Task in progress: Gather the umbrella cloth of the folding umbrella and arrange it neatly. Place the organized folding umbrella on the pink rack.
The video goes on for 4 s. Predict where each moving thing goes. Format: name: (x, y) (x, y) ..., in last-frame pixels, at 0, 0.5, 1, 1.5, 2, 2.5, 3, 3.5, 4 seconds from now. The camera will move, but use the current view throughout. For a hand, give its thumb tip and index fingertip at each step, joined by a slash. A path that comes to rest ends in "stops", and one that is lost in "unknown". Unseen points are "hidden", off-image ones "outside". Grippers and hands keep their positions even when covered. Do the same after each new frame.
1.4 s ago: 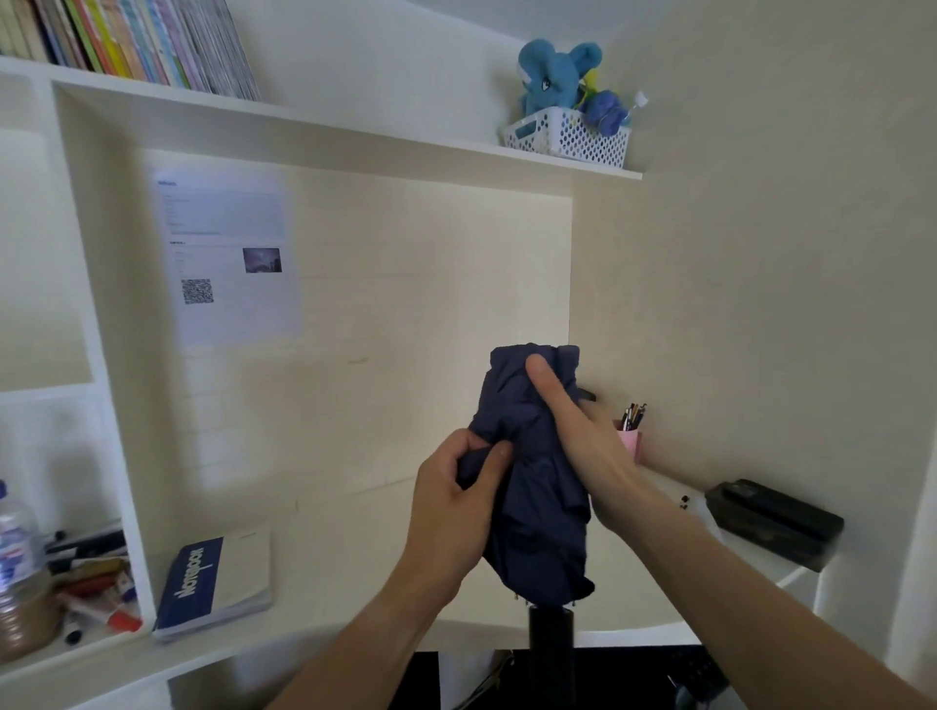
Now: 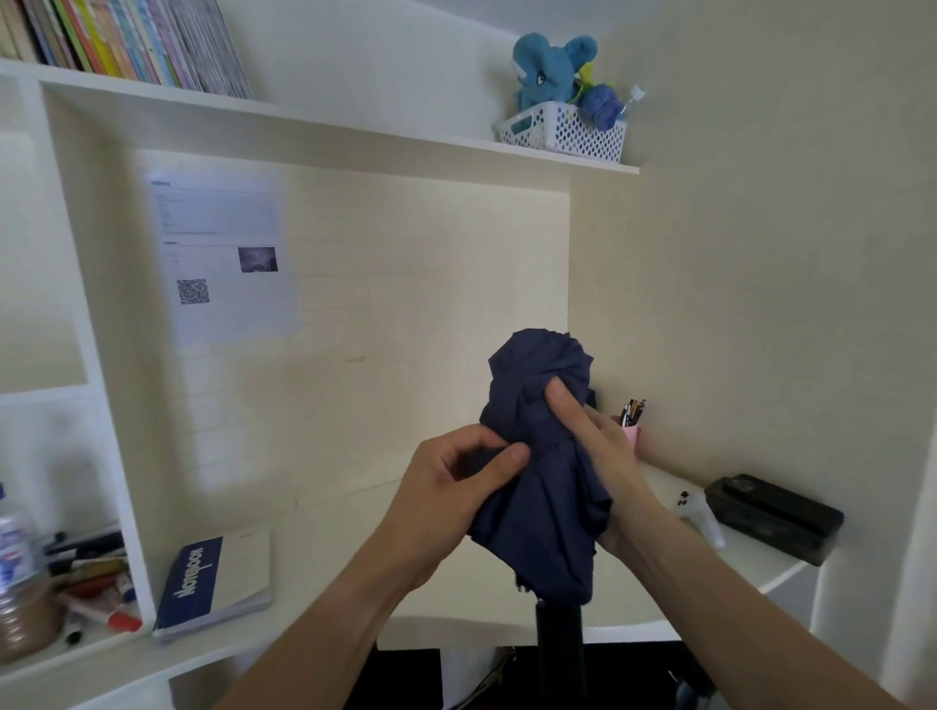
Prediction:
navy folding umbrella: (546, 495) (557, 491) (555, 487) (544, 454) (538, 448) (540, 442) (577, 451) stops
left hand: (524, 448)/(520, 468) (524, 439)/(518, 468) (514, 432)/(508, 461) (502, 412)/(510, 407) (500, 392)/(499, 410) (520, 388)/(527, 399) (570, 418)/(560, 411) (571, 417)/(564, 414) (569, 403)/(549, 394)
right hand: (546, 387)/(521, 403) (578, 384)/(525, 410) (545, 364)/(504, 389) (512, 488)/(520, 453) (538, 472)/(498, 448) (535, 439)/(512, 386) (590, 362)/(530, 385) (594, 365)/(538, 389) (581, 365)/(532, 375)

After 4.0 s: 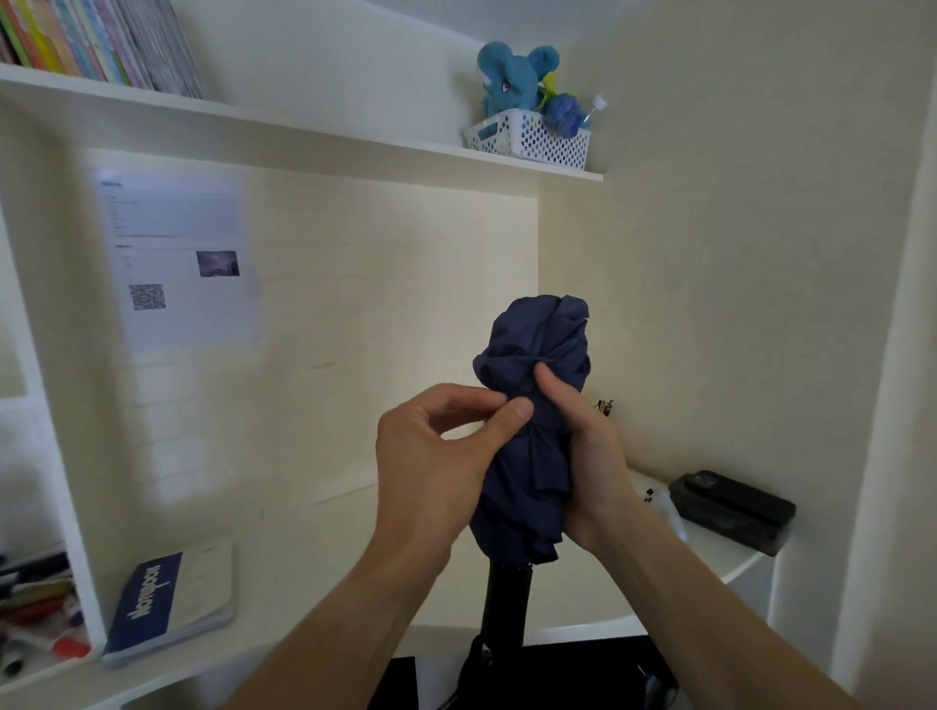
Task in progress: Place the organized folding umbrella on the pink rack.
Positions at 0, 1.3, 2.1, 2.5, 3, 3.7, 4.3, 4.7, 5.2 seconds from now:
navy folding umbrella: (530, 454) (453, 433) (453, 429) (456, 425) (453, 443) (474, 448) outside outside outside
left hand: (524, 406)/(505, 398) (437, 334)/(421, 361) (419, 310)/(418, 345) (453, 389)/(443, 381) (448, 407)/(414, 400) (440, 440)/(434, 434) (751, 684)/(719, 620) outside outside
right hand: (536, 369)/(488, 379) (452, 484)/(466, 455) (453, 480)/(477, 482) (475, 476)/(472, 448) (453, 506)/(455, 388) (487, 485)/(492, 505) outside outside outside

